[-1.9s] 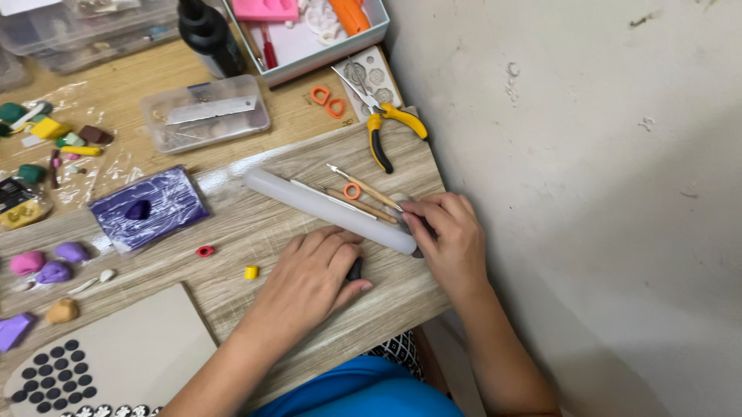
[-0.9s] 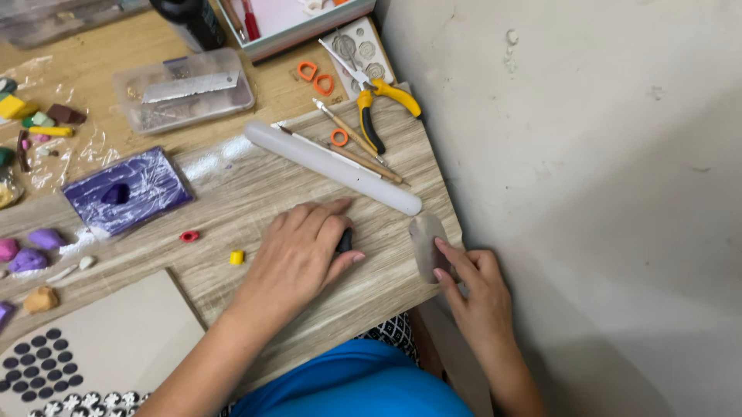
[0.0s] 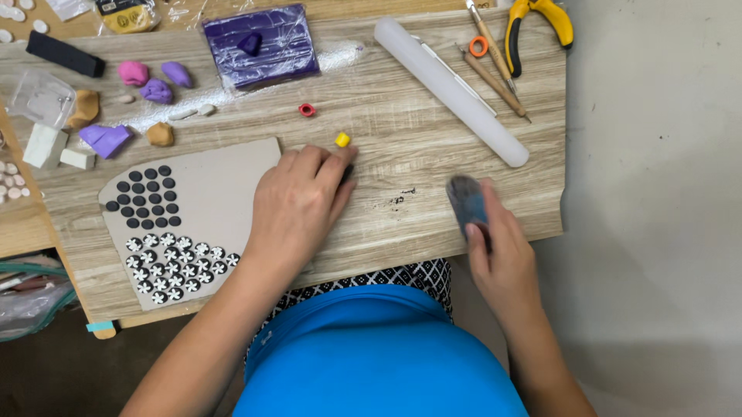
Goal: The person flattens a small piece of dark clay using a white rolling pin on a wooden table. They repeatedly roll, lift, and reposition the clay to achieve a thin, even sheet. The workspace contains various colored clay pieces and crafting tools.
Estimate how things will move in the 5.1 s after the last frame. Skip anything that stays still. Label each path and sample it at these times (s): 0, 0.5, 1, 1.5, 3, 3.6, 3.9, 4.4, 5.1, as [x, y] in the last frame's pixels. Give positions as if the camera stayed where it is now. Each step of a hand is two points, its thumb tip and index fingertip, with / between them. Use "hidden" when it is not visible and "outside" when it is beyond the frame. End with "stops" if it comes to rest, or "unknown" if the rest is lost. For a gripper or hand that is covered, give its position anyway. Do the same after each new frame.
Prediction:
piece of black clay: [347, 174] [321, 190] [322, 201] [320, 203] hidden [361, 194] [368, 215] [370, 214] [395, 205]
oval metal scraper: [468, 211] [446, 182] [413, 198] [407, 200] [373, 206] [379, 210] [378, 209] [464, 188] [454, 195]
left hand: [347, 184]/[348, 154] [329, 201]/[325, 170] [330, 210]/[325, 180] [329, 213]/[323, 184] [362, 222]/[361, 221] [354, 204]/[348, 198] [360, 215]/[357, 216] [364, 212]/[361, 213] [388, 211]/[380, 206]
right hand: [472, 224]/[482, 186] [443, 171]/[457, 144] [412, 185]/[417, 167] [408, 189]/[410, 167] [381, 193]/[372, 169] [390, 193]/[381, 168] [388, 192]/[378, 166] [488, 167]/[482, 139] [475, 176]/[470, 152]

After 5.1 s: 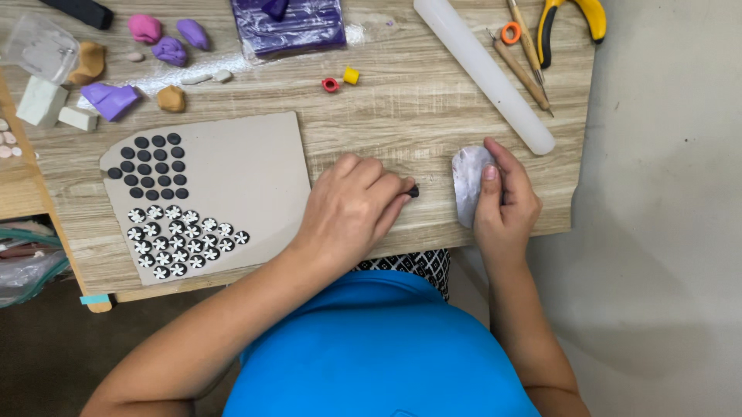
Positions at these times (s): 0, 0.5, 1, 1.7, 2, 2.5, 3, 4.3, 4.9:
piece of black clay: [413, 191] [383, 166] [370, 154] [420, 200] [438, 217] hidden hidden hidden hidden
oval metal scraper: [471, 185] [418, 114] [391, 66] stops
left hand: [405, 197]/[397, 191] [385, 173]/[389, 139] [353, 143]/[376, 139] [327, 186]/[368, 180] [316, 202]/[347, 193] [348, 199]/[363, 193] [331, 189]/[354, 190] [298, 190]/[335, 192] [282, 204]/[331, 199]
right hand: [495, 168]/[492, 142] [422, 126]/[432, 63] [351, 188]/[358, 114] [458, 202]/[433, 194] [436, 201]/[410, 205] [423, 197]/[414, 183] [327, 219]/[339, 126] [358, 258]/[349, 185] [337, 243]/[333, 164]

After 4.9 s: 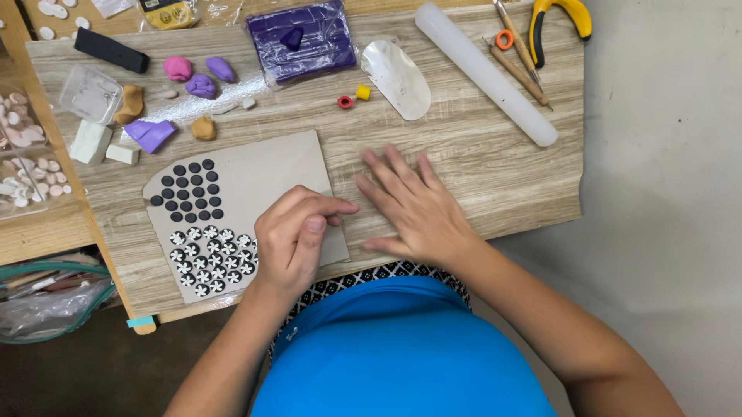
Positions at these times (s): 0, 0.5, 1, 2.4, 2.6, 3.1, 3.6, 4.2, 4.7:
white rolling pin: [486, 75] [486, 75] [486, 75] [485, 75] [501, 95] [446, 221] [445, 205] [454, 187] [442, 224]
piece of black clay: hidden hidden hidden [436, 202] [448, 192] stops
left hand: [315, 214]/[355, 206] [306, 210]/[349, 206] [307, 209]/[352, 205] [439, 212]/[431, 190] [456, 200]/[448, 171] [434, 208]/[438, 160] [432, 186]/[428, 131] [432, 155]/[429, 94] [414, 223]/[413, 171]
right hand: [359, 249]/[350, 176] [368, 275]/[354, 206] [369, 277]/[350, 200] [501, 118]/[516, 92] [524, 137]/[540, 110] [468, 242]/[469, 216] [479, 208]/[488, 156] [504, 165]/[534, 112] [472, 235]/[502, 191]

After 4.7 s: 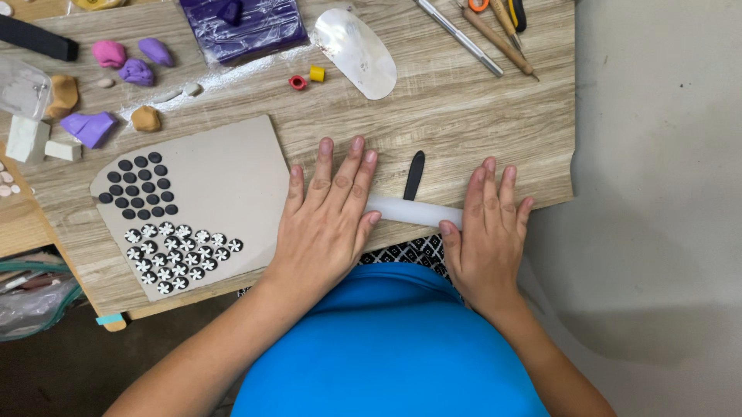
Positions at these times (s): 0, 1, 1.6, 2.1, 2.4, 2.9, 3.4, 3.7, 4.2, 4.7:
white rolling pin: [406, 211] [420, 161] [419, 167] [421, 173] [421, 167] [427, 150] [424, 147] [420, 159] [419, 177] [408, 198]
left hand: [378, 210]/[373, 154] [402, 151]/[386, 79] [410, 148]/[401, 73] [410, 148]/[400, 75] [408, 150]/[397, 78] [417, 119]/[404, 40] [417, 109]/[407, 34] [410, 142]/[405, 72] [410, 156]/[400, 130] [398, 160]/[376, 172]
right hand: [445, 220]/[478, 171] [475, 148]/[514, 94] [473, 145]/[519, 92] [470, 155]/[521, 104] [471, 149]/[518, 97] [479, 119]/[532, 68] [474, 111]/[525, 55] [458, 153]/[500, 97] [452, 167]/[464, 164] [445, 167]/[464, 201]

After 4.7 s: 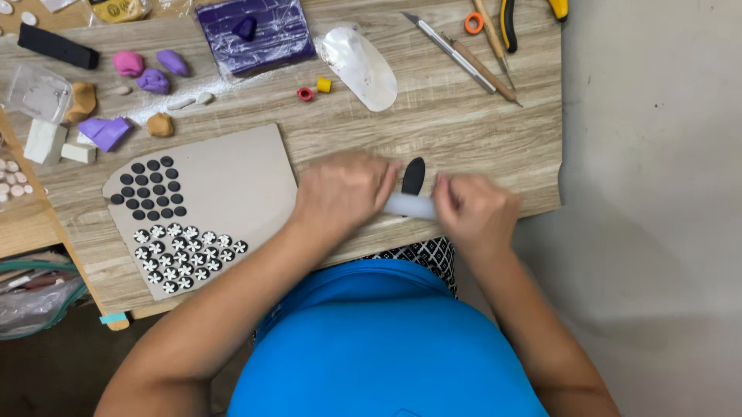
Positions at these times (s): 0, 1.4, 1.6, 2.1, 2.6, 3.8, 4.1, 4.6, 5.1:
white rolling pin: [406, 205] [407, 184] [407, 181] [402, 201] [396, 221] [405, 192] [402, 203] [403, 221] [463, 233]
left hand: [396, 170]/[375, 181] [399, 112]/[376, 127] [400, 107]/[376, 121] [394, 154]/[370, 169] [387, 195]/[367, 202] [401, 132]/[380, 144] [395, 155]/[374, 170] [394, 197]/[375, 200] [410, 167]/[411, 162]
right hand: [439, 177]/[457, 209] [458, 124]/[468, 158] [461, 116]/[468, 151] [449, 158]/[462, 193] [437, 202]/[448, 242] [454, 142]/[465, 179] [439, 167]/[455, 203] [408, 233]/[435, 208] [468, 251]/[496, 230]

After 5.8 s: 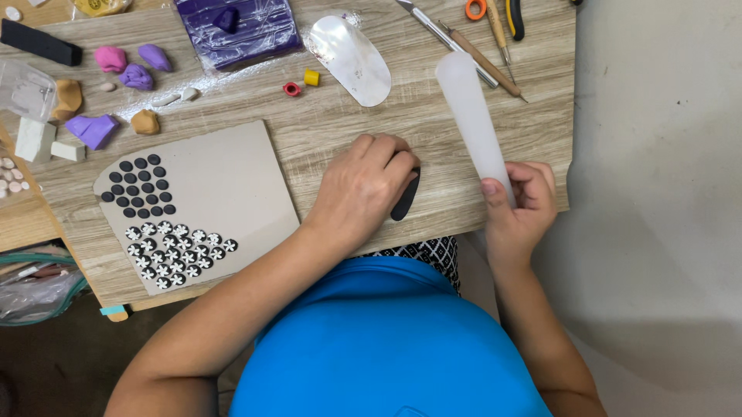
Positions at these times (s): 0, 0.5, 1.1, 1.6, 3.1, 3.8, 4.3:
white rolling pin: [478, 133] [465, 136] [468, 139] [403, 195] [411, 158] [398, 206] [402, 191]
left hand: [412, 165]/[404, 163] [408, 174]/[407, 174] [417, 173]/[414, 164] [375, 180]/[368, 121] [391, 108]/[372, 42] [368, 209]/[363, 156] [385, 183]/[374, 117]
right hand: [484, 177]/[500, 171] [475, 175]/[492, 168] [477, 172]/[502, 164] [413, 212]/[436, 188] [469, 99]/[524, 42] [443, 215]/[469, 166] [451, 185]/[478, 131]

